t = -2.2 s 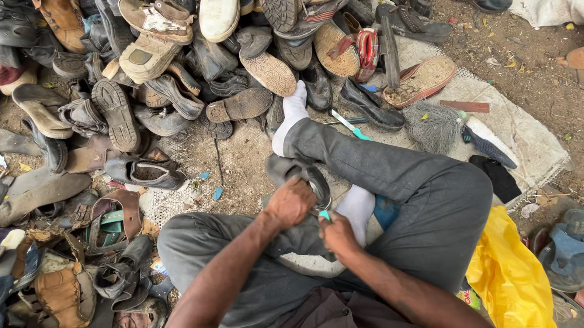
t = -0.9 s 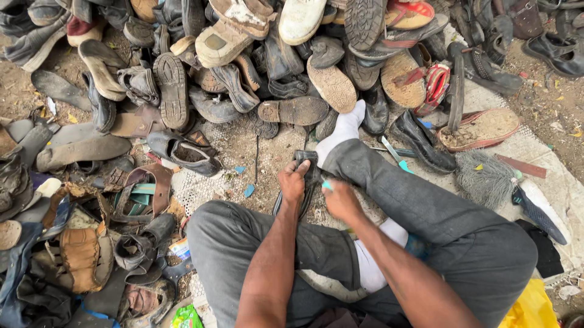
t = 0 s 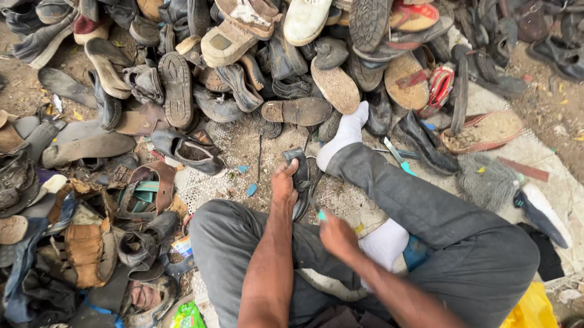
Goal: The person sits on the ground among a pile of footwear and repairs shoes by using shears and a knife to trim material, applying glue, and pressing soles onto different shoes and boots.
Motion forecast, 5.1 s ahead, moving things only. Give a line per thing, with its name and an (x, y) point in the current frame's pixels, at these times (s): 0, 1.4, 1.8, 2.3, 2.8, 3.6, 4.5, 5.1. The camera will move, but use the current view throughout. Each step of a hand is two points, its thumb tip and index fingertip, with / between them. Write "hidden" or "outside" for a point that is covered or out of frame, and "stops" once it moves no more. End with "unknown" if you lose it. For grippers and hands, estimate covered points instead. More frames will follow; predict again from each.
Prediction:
teal-handled knife: (320, 213) (331, 228) (336, 233) (328, 240) (317, 206) (319, 219) (333, 208) (339, 202)
worn gray lace-up shoe: (299, 180) (305, 181) (315, 182) (317, 182) (279, 193) (297, 202) (262, 190) (256, 181)
left hand: (296, 161)/(295, 163) (321, 196)/(316, 195) (331, 190)/(330, 190) (315, 183)/(316, 184) (298, 207)/(284, 205) (301, 215)/(289, 220) (292, 198)/(274, 193) (244, 189)/(242, 190)
right hand: (322, 221)/(321, 216) (331, 232)/(330, 227) (337, 243)/(338, 238) (325, 245)/(327, 246) (325, 214)/(321, 199) (332, 226)/(328, 223) (340, 217)/(338, 206) (339, 216)/(339, 215)

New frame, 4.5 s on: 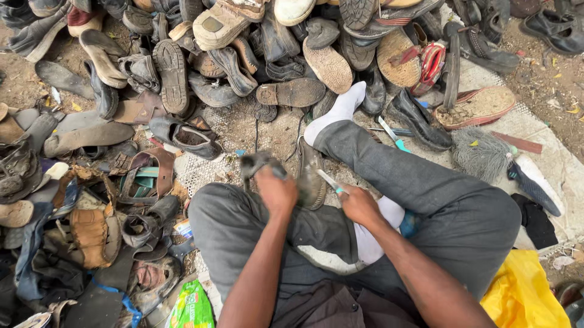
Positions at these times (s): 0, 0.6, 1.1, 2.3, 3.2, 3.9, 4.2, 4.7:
teal-handled knife: (333, 185) (338, 179) (323, 182) (520, 81) (339, 186) (323, 173) (321, 189) (315, 190)
dark gray leather shoe: (185, 138) (185, 138) (185, 138) (231, 140) (303, 167) (306, 161) (308, 161) (314, 160)
left hand: (292, 175)/(275, 170) (247, 168)/(244, 170) (133, 166)/(135, 161) (237, 147)/(237, 156) (318, 172)/(311, 172) (317, 167)/(310, 171) (315, 165)/(306, 171) (310, 160)/(303, 167)
right hand: (339, 194)/(338, 183) (339, 193)/(339, 192) (313, 196)/(319, 195) (477, 94)/(468, 104) (342, 192)/(346, 191) (328, 183)/(331, 184) (323, 195)/(322, 201) (315, 195)/(316, 195)

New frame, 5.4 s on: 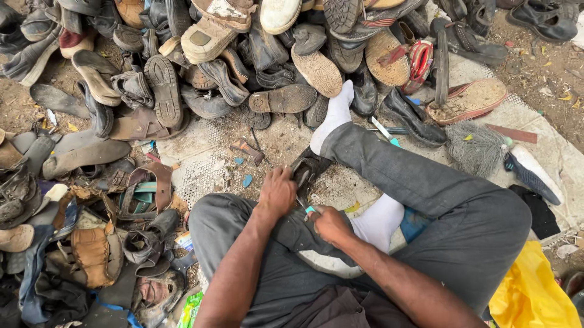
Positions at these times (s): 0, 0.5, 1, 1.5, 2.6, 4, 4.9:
teal-handled knife: (307, 207) (323, 205) (359, 217) (358, 231) (329, 171) (329, 194) (323, 201)
dark gray leather shoe: (305, 175) (322, 178) (347, 177) (355, 180) (300, 175) (305, 170) (308, 165)
left hand: (297, 187)/(294, 184) (330, 194)/(325, 191) (370, 188)/(363, 194) (369, 175)/(368, 178) (315, 161)/(308, 159) (316, 156)/(313, 161) (303, 177)/(295, 174)
right hand: (309, 212)/(308, 214) (326, 212)/(324, 207) (356, 222)/(359, 229) (355, 234)/(354, 237) (329, 175)/(332, 175) (330, 201)/(331, 196) (328, 212)/(329, 208)

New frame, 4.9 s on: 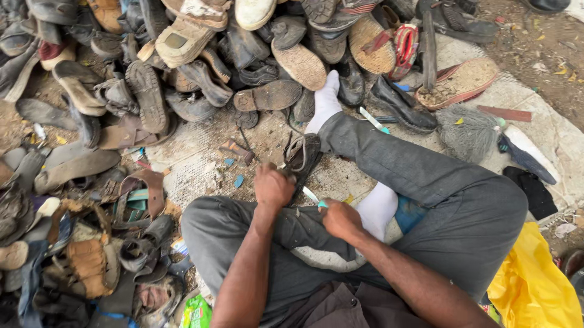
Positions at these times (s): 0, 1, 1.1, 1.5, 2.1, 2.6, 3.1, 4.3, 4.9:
teal-handled knife: (316, 199) (341, 227) (343, 219) (350, 238) (355, 211) (317, 193) (328, 217) (337, 212) (325, 182)
dark gray leather shoe: (298, 164) (322, 161) (321, 162) (330, 164) (286, 180) (294, 187) (290, 194) (293, 182) hidden
left hand: (294, 176)/(287, 174) (327, 186)/(323, 183) (330, 186)/(328, 185) (334, 184)/(335, 184) (317, 192)/(309, 194) (311, 203)/(303, 206) (312, 212)/(306, 226) (315, 189)/(303, 189) (55, 229)/(57, 223)
right hand: (322, 209)/(323, 206) (341, 235)/(338, 233) (341, 227)/(339, 230) (348, 248)/(351, 245) (356, 230)/(357, 217) (328, 202)/(323, 196) (343, 218)/(334, 215) (338, 225)/(336, 204) (327, 203)/(336, 197)

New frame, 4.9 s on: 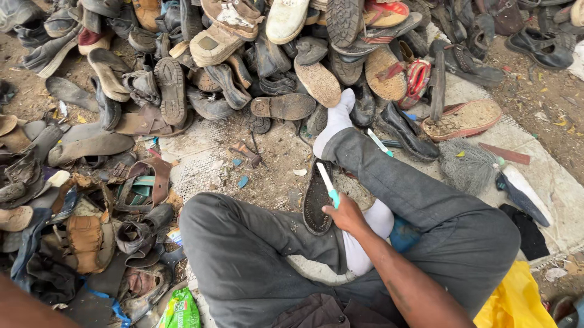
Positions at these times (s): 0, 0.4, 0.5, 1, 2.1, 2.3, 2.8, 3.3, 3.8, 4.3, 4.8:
teal-handled knife: (329, 186) (353, 204) (387, 183) (421, 143) (327, 191) (330, 193) (318, 181) (318, 184) (313, 190) (313, 202) (311, 211)
dark brown shoe sole: (318, 198) (332, 231) (366, 226) hidden hidden hidden hidden hidden hidden hidden hidden
black shoe with dusty brown sole: (283, 107) (283, 107) (283, 107) (294, 123) (308, 166) (307, 168) (305, 164) (309, 161) (309, 164) stops
left hand: (74, 182)/(77, 177) (265, 144)/(256, 137) (292, 140)/(281, 121) (293, 134)/(287, 117) (304, 176)/(299, 180) (303, 176)/(302, 181) (304, 176)/(301, 180) (304, 176)/(304, 175) (309, 174)/(305, 172) stops
right hand: (328, 206)/(337, 202) (352, 230)/(350, 219) (380, 214)/(379, 205) (392, 153)/(392, 160) (336, 208)/(338, 215) (337, 208)/(341, 213) (322, 190)/(322, 180) (324, 196)/(325, 191) (316, 196)/(314, 196) (314, 210)/(314, 207) (312, 220)/(313, 215)

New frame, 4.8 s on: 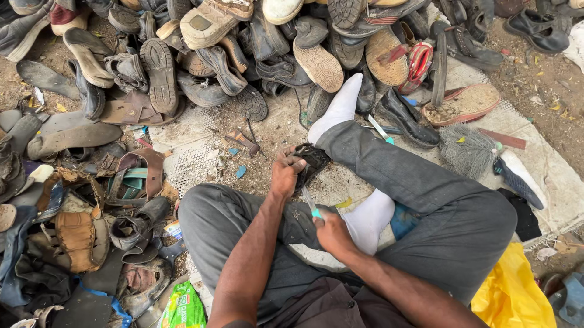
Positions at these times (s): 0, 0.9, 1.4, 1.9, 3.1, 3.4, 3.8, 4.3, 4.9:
teal-handled knife: (312, 206) (318, 212) (323, 205) (343, 205) (328, 183) (327, 184) (325, 185) (322, 178) (322, 184)
black shoe with dusty brown sole: (310, 161) (320, 175) (324, 169) (305, 157) (293, 153) stops
left hand: (305, 163)/(306, 162) (316, 170)/(314, 161) (310, 193)/(322, 168) (312, 170)/(312, 164) (309, 162)/(303, 159) (305, 156)/(298, 159) (303, 155)/(299, 159) (301, 159)/(295, 153) (301, 162)/(295, 156)
right hand: (313, 215)/(313, 210) (314, 215)/(311, 215) (325, 214)/(322, 209) (344, 215)/(348, 207) (334, 188)/(335, 184) (331, 191)/(331, 186) (329, 194)/(330, 190) (325, 186)/(326, 181) (327, 191)/(326, 184)

